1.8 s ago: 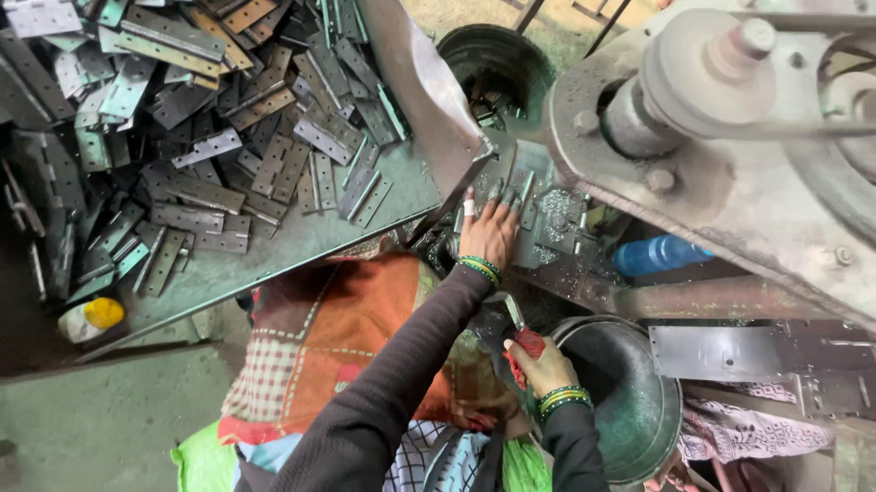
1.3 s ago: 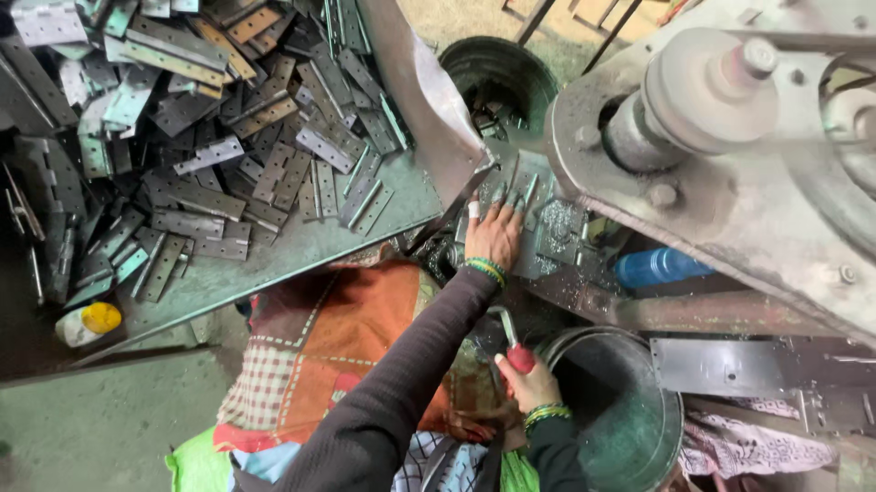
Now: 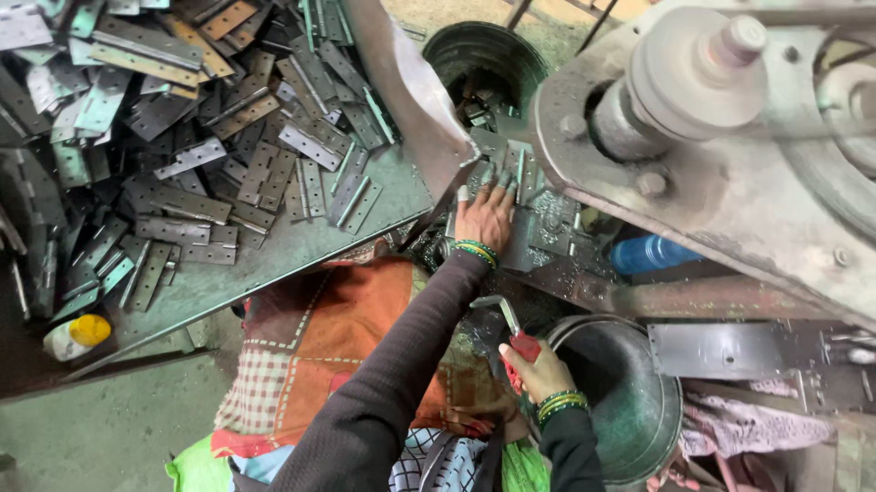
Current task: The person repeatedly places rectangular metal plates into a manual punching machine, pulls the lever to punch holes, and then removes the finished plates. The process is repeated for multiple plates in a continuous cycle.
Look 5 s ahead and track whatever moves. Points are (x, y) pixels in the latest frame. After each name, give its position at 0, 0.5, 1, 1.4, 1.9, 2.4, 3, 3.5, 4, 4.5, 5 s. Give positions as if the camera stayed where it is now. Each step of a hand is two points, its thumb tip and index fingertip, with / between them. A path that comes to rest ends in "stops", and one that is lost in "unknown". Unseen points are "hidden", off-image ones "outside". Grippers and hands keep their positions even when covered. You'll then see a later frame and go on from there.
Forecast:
steel hinge plate with holes: (516, 178) (515, 178) (510, 249) (519, 247) (530, 232) (507, 231) (498, 227) (510, 221) (511, 219) (511, 221) (512, 206)
left hand: (504, 209)/(508, 186) (503, 204)/(510, 179) (496, 277)/(499, 245) (522, 253)/(520, 234) (516, 264)/(522, 236) (513, 258)/(503, 212) (507, 264)/(492, 222) (510, 253)/(504, 216) (504, 256)/(504, 225) (496, 249)/(500, 223) (500, 237)/(504, 214)
right hand: (502, 349)/(513, 367) (492, 351)/(505, 347) (505, 346)/(527, 354) (500, 341)/(525, 343) (502, 344)/(522, 346) (504, 340)/(532, 339) (500, 348)/(524, 350) (499, 350)/(511, 351) (504, 347)/(528, 347) (493, 344)/(502, 357) (492, 349)/(510, 346)

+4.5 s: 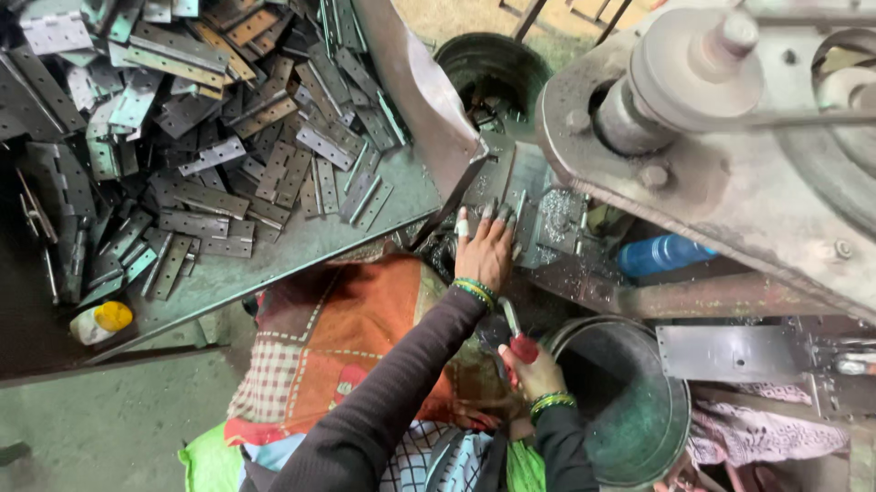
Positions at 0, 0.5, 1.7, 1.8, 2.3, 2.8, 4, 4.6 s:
steel hinge plate with holes: (517, 223) (519, 208) (521, 191) (521, 193) (522, 190) (520, 192) (523, 183) (524, 185)
left hand: (503, 250)/(507, 225) (507, 238)/(511, 216) (509, 221)/(509, 205) (511, 221)/(511, 206) (506, 231)/(513, 206) (506, 232)/(512, 207) (514, 228)/(514, 206) (513, 229)/(516, 206)

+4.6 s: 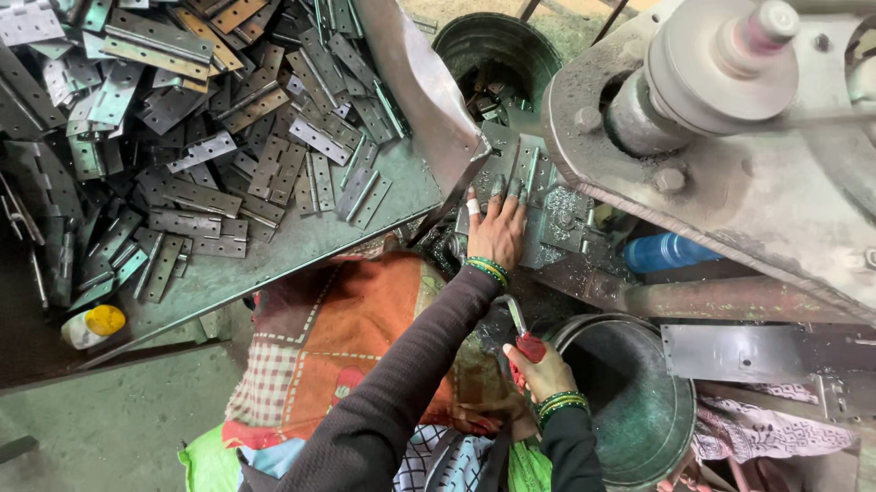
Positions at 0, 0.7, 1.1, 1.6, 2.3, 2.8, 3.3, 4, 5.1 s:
steel hinge plate with holes: (363, 195) (363, 195) (363, 195) (363, 195) (369, 191) (370, 193) (510, 230) (521, 221) (522, 215)
left hand: (517, 223)/(520, 199) (520, 225)/(521, 201) (515, 230)/(520, 203) (515, 224)/(518, 196) (377, 204)/(358, 172) (371, 201)/(350, 201) (504, 238)/(484, 225) (523, 255)/(515, 210) (515, 253)/(513, 216)
right hand: (505, 351)/(517, 370) (505, 347)/(517, 368) (500, 345)/(513, 343) (514, 341)/(535, 346) (515, 339)/(538, 348) (513, 342)/(532, 350) (510, 343)/(536, 341) (515, 336)/(551, 330) (500, 343)/(521, 344)

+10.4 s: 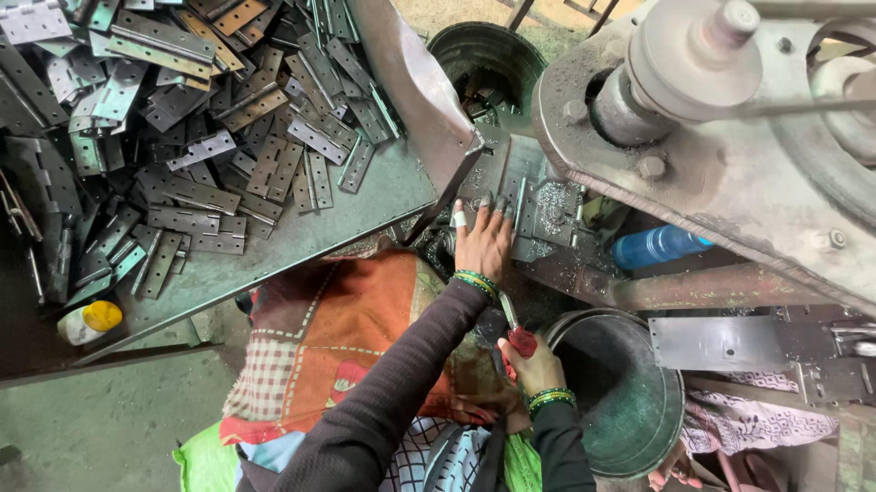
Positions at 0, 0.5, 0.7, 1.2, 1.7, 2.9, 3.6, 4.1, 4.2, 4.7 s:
right hand: (503, 345)/(517, 350) (504, 336)/(526, 340) (500, 342)/(510, 345) (506, 341)/(520, 344) (511, 338)/(538, 340) (512, 339)/(523, 350) (508, 338)/(520, 348) (498, 343)/(518, 340) (501, 341)/(511, 344) (498, 342)/(517, 339)

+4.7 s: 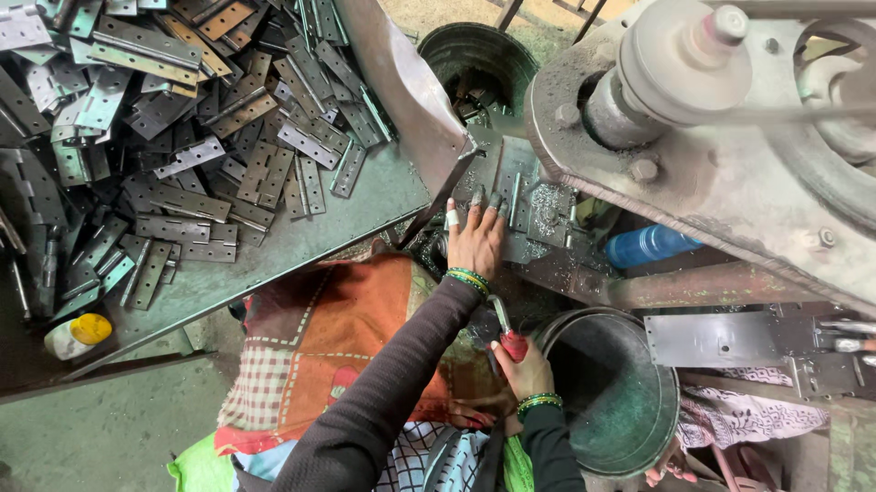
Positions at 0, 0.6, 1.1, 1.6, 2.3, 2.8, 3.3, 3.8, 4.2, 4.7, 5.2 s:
steel hinge plate with holes: (513, 201) (513, 201) (511, 206) (510, 206) (511, 203) (507, 219) (507, 214) (505, 214) (508, 198) (508, 189) (509, 181)
left hand: (490, 237)/(499, 211) (488, 241)/(497, 214) (492, 245)/(498, 220) (498, 245)/(497, 225) (497, 240)/(496, 208) (494, 257)/(494, 227) (491, 244)/(495, 216) (493, 248)/(494, 225) (493, 232)/(498, 206) (493, 221)/(500, 196) (491, 218)/(499, 193)
right hand: (494, 342)/(513, 339) (498, 345)/(507, 347) (509, 339)/(531, 339) (495, 341)/(513, 342) (494, 342)/(505, 347) (506, 339)/(533, 338) (498, 340)/(504, 341) (487, 344)/(502, 340) (496, 343)/(509, 341) (504, 343)/(526, 346) (497, 345)/(508, 363)

